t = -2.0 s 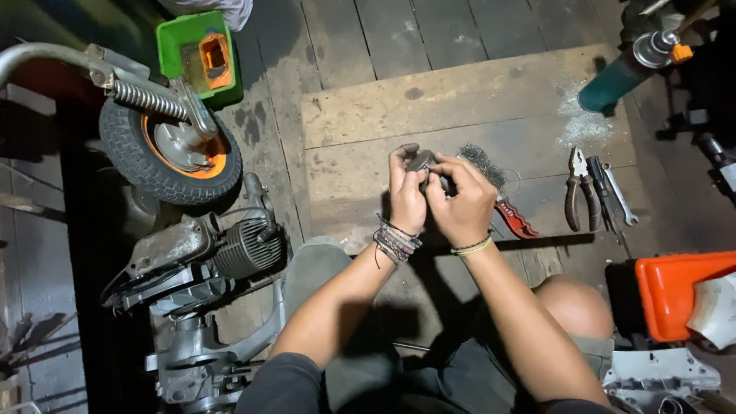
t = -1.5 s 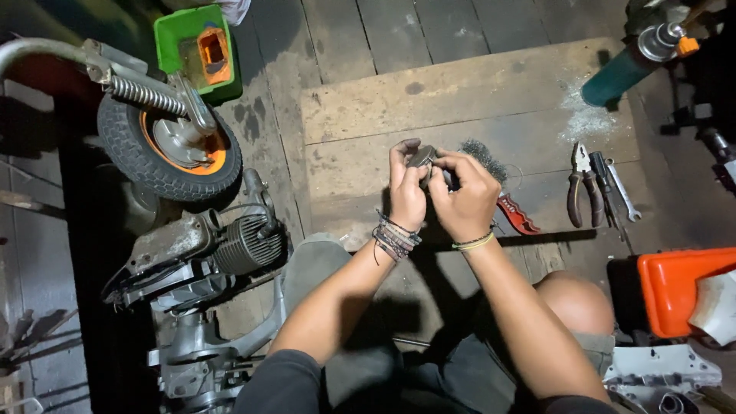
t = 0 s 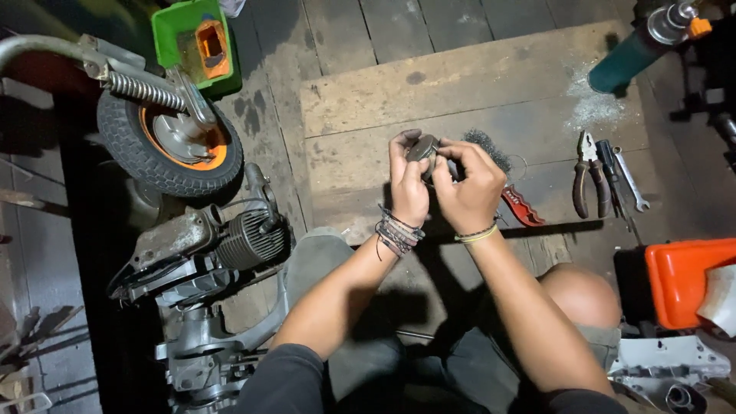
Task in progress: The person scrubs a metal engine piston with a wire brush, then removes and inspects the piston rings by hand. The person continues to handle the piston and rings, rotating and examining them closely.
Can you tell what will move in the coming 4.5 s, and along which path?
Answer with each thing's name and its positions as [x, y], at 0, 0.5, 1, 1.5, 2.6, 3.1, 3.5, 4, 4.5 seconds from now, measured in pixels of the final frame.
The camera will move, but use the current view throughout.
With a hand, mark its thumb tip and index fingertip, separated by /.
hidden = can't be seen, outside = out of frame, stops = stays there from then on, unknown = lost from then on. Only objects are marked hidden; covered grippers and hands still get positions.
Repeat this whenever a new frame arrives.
metal engine piston: [422, 154] [436, 163] [439, 188] [441, 190] [436, 201] [443, 162] [404, 170] [363, 204] [372, 199]
thin piston ring piece: hidden hidden hidden hidden hidden hidden hidden [441, 166] [396, 166]
left hand: [425, 164]/[417, 133] [415, 152]/[413, 123] [424, 147]/[452, 127] [425, 154]/[462, 131] [416, 122]/[442, 123] [448, 182]/[424, 125] [382, 149]/[381, 129] [336, 176]/[351, 177] [345, 166]/[360, 175]
right hand: [442, 157]/[440, 153] [480, 146]/[481, 140] [477, 148]/[477, 131] [479, 144]/[490, 114] [441, 171]/[455, 169] [487, 135]/[481, 149] [466, 157]/[454, 165] [446, 184]/[436, 170] [396, 184]/[406, 159]

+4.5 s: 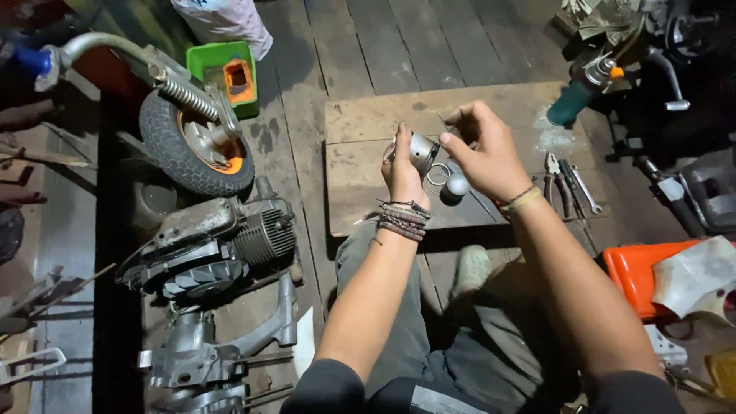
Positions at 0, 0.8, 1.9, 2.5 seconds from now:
metal engine piston: [420, 153] [443, 151] [438, 147] [438, 147]
thin piston ring piece: [444, 123] [467, 158] stops
left hand: [405, 123]/[410, 137] [429, 124]/[433, 138] [442, 134]/[435, 137] [442, 135]/[432, 137]
right hand: [443, 136]/[452, 118] [474, 160]/[477, 158] stops

